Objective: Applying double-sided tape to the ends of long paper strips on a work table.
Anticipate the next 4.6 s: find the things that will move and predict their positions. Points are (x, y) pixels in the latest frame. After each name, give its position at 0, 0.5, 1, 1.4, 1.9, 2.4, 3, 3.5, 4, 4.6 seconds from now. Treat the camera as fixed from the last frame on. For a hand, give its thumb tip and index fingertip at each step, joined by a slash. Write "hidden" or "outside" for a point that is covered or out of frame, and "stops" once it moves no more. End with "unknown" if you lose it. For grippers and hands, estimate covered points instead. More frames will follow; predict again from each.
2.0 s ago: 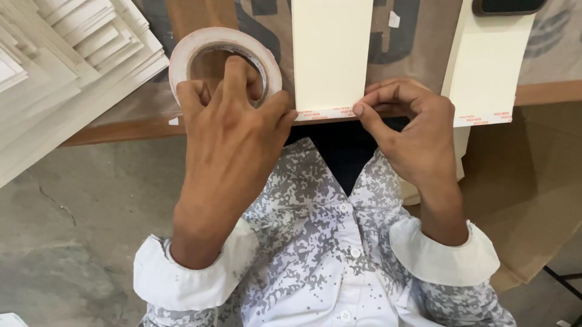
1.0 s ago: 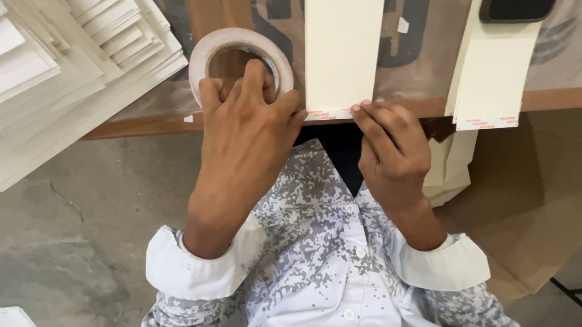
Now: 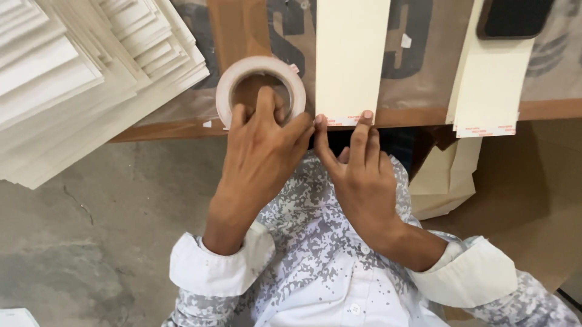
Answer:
roll of double-sided tape: (261, 98) (231, 114) (228, 51) (239, 56) stops
black smartphone: (515, 16) (515, 16) (515, 16) (515, 16) outside outside (580, 28) (571, 20) (560, 28) (560, 28)
long cream paper strip: (351, 60) (351, 60) outside outside outside outside outside outside outside outside
left hand: (310, 131)/(303, 126) (281, 140)/(281, 125) (284, 85)/(278, 26) (346, 72)/(348, 75) (443, 91)/(436, 44) (467, 89)/(472, 35) (452, 113)/(433, 110) (467, 127)/(441, 138) (468, 118)/(442, 132) (473, 107)/(431, 106)
right hand: (354, 146)/(321, 115) (352, 134)/(368, 96) (352, 134)/(353, 93) (368, 150)/(396, 118) (498, 11)/outside outside (556, 53)/outside outside/(566, 26) outside (557, 47)/(580, 29)

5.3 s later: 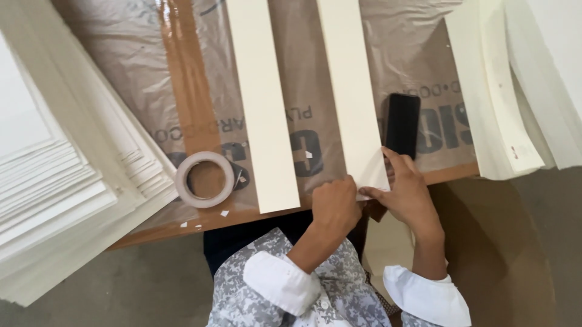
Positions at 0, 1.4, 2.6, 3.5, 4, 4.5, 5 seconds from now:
roll of double-sided tape: (205, 179) (217, 199) stops
long cream paper strip: (352, 95) (302, 183) stops
long cream paper strip: (263, 104) (263, 104) (263, 104) (266, 184) (262, 188) (255, 188) (255, 188)
left hand: (362, 204)/(348, 193) (233, 225)/(221, 214) (241, 213)/(231, 194) (248, 212)/(236, 195) (248, 212)/(237, 195) (248, 213)/(237, 196) (240, 213)/(228, 187)
right hand: (363, 193)/(383, 149) (259, 194)/(252, 178) (287, 201)/(290, 199) (285, 202)/(288, 199) (288, 202)/(295, 202) (297, 208)/(285, 201) (290, 220)/(271, 205)

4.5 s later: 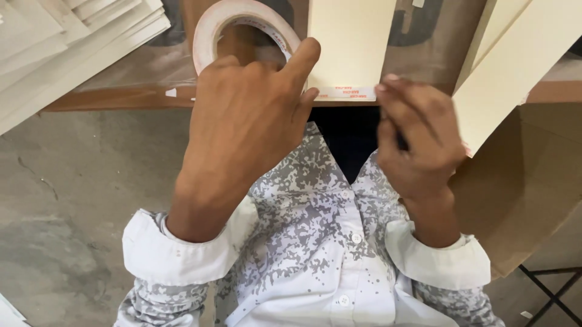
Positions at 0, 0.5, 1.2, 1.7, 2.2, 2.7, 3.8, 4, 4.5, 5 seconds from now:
roll of double-sided tape: (250, 53) (242, 55) (241, 56) (180, 59) (233, 4) stops
long cream paper strip: (518, 68) (518, 68) (518, 68) (518, 68) outside outside hidden hidden hidden hidden
long cream paper strip: (349, 48) (349, 48) (349, 48) (349, 48) outside outside outside outside outside outside
left hand: (313, 91)/(302, 55) (299, 88)/(290, 31) (309, 86)/(280, 32) (240, 75)/(198, 35) (392, 19)/outside (358, 13)/(307, 4) (518, 33)/(494, 9) (518, 47)/(497, 16) (486, 129)/(482, 47) (480, 126)/(484, 49)
right hand: (389, 102)/(381, 85) (363, 118)/(350, 87) (358, 120)/(317, 81) (336, 116)/(348, 57) (432, 81)/(554, 42) (458, 79)/(574, 33) outside (579, 56)/outside (540, 70)/(566, 35) (510, 73)/(568, 31)

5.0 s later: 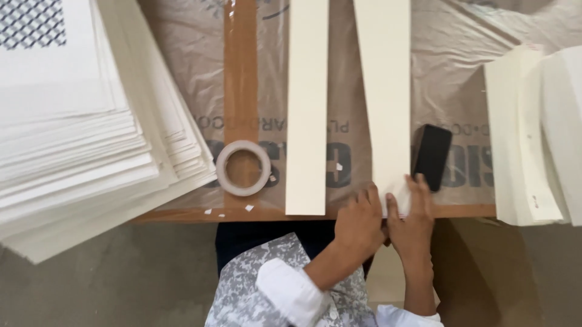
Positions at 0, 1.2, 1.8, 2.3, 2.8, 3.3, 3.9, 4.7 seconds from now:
roll of double-sided tape: (243, 168) (262, 193) (253, 206) (252, 197) (252, 194) (251, 194) (252, 202) (249, 205)
long cream paper strip: (387, 104) (380, 172) stops
long cream paper strip: (307, 106) (307, 106) (307, 106) (310, 176) (311, 182) (327, 184) (317, 165) (300, 145)
left hand: (386, 227)/(372, 187) (273, 223)/(266, 208) (275, 210)/(266, 192) (279, 210)/(276, 192) (277, 210)/(275, 195) (277, 209)/(275, 197) (278, 211)/(280, 195) (281, 208)/(285, 196)
right hand: (389, 197)/(405, 177) (293, 197)/(296, 186) (326, 208)/(335, 194) (324, 222)/(336, 218) (323, 222)/(336, 215) (323, 224)/(334, 218) (325, 196)/(336, 189) (321, 188)/(327, 179)

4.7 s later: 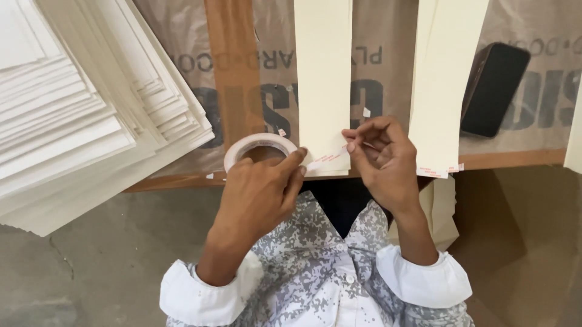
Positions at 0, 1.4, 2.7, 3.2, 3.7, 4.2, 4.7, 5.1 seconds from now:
long cream paper strip: (324, 84) (330, 128) (329, 133) (338, 129) (343, 122) stops
left hand: (301, 171)/(305, 153) (299, 170)/(290, 163) (297, 174)/(286, 164) (303, 170)/(289, 161) (316, 156)/(289, 154) (311, 154)/(292, 146) stops
right hand: (351, 142)/(360, 131) (345, 182)/(359, 174) (339, 180)/(358, 171) (349, 175)/(375, 160) (356, 159)/(363, 149) (352, 162)/(351, 153) (348, 165)/(343, 156) (340, 177)/(332, 158)

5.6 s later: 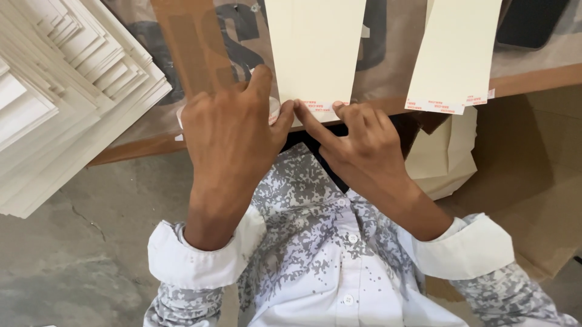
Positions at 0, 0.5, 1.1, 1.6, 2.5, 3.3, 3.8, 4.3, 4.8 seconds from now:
roll of double-sided tape: (229, 113) (235, 125) (174, 61) (192, 88) (177, 94) stops
long cream paper strip: (326, 56) (346, 22) hidden hidden hidden hidden hidden hidden hidden
long cream paper strip: (282, 55) (282, 55) (282, 55) (282, 55) outside outside outside outside outside
left hand: (291, 100)/(261, 94) (285, 112)/(269, 98) (247, 70)/(213, 49) (257, 92)/(231, 77) (371, 82)/(332, 22) (378, 129)/(322, 14) (360, 136)/(340, 48) (342, 111)/(340, 76) (333, 110)/(331, 89)
right hand: (328, 133)/(302, 105) (327, 127)/(296, 96) (342, 71)/(371, 49) (502, 67)/(522, 33) (378, 63)/(411, 32) outside outside (319, 44)/outside (325, 64)/(378, 16)

